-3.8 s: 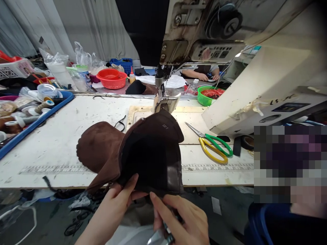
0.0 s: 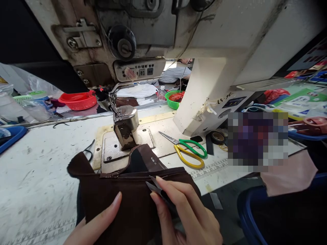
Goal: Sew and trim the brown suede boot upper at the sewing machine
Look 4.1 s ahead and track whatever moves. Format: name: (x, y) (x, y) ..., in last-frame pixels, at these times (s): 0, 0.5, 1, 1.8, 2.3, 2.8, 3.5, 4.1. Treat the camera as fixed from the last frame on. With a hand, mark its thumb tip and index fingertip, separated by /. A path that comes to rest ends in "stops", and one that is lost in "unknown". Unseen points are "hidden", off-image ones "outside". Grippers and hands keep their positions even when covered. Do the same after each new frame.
brown suede boot upper: (132, 201) (122, 206) (114, 213) (119, 213) (120, 205) (123, 211) (122, 212) (120, 209)
small blue thread snips: (160, 193) (157, 196) (150, 205) (150, 221) (145, 221) (158, 209) (182, 211) (164, 211)
right hand: (161, 193)/(157, 180) (154, 196)/(152, 188) (144, 203)/(148, 193) (158, 199)/(136, 196) (140, 215)/(130, 218) (161, 206)/(152, 194) (159, 197)/(162, 187) (159, 196)/(153, 200)

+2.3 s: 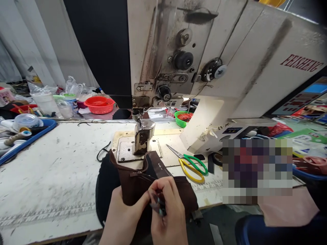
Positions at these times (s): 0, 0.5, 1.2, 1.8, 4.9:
brown suede boot upper: (139, 191) (141, 196) (140, 196) (137, 195) (125, 200)
small blue thread snips: (158, 203) (170, 196) (188, 198) (172, 199) hidden
left hand: (153, 188)/(146, 194) (146, 183)/(137, 181) (144, 184)/(137, 181) (143, 186)/(138, 180) unknown
right hand: (153, 201)/(147, 199) (169, 197)/(165, 185) (169, 189)/(173, 181) (168, 189)/(164, 192) (160, 176)/(155, 183)

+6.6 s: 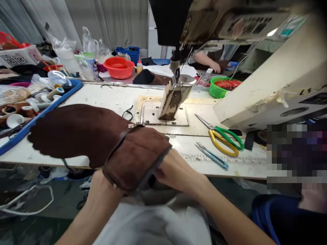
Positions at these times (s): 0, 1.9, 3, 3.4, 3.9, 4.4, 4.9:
brown suede boot upper: (105, 144) (101, 141) (106, 138) (108, 138) (107, 139) (110, 140) (110, 141)
left hand: (122, 165)/(130, 157) (132, 155)/(129, 161) (126, 156)/(127, 145) (125, 162)/(129, 157) (118, 171)/(127, 163) (119, 180)/(128, 165) (120, 186)/(127, 166)
right hand: (149, 159)/(142, 151) (136, 148)/(133, 147) (136, 157)/(134, 157) (138, 163)/(135, 159) (139, 171)/(134, 162) (139, 172)/(132, 165) (140, 171)/(135, 164)

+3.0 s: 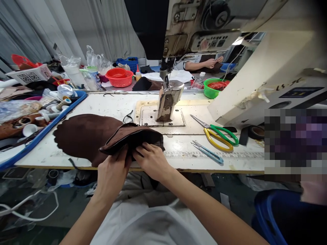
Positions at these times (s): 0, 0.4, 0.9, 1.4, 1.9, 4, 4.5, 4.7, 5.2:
brown suede boot upper: (108, 139) (110, 139) (109, 140) (112, 141) (113, 142) (195, 139) (167, 102) (170, 98) (167, 101)
left hand: (127, 155)/(128, 145) (126, 160)/(130, 155) (120, 168)/(128, 161) (121, 177)/(129, 163) (122, 182)/(128, 164) (204, 119)/(215, 96) (171, 81)/(168, 95) (171, 76)/(169, 91) (162, 76)/(159, 82)
right hand: (136, 155)/(135, 156) (138, 161)/(135, 157) (139, 168)/(134, 160) stops

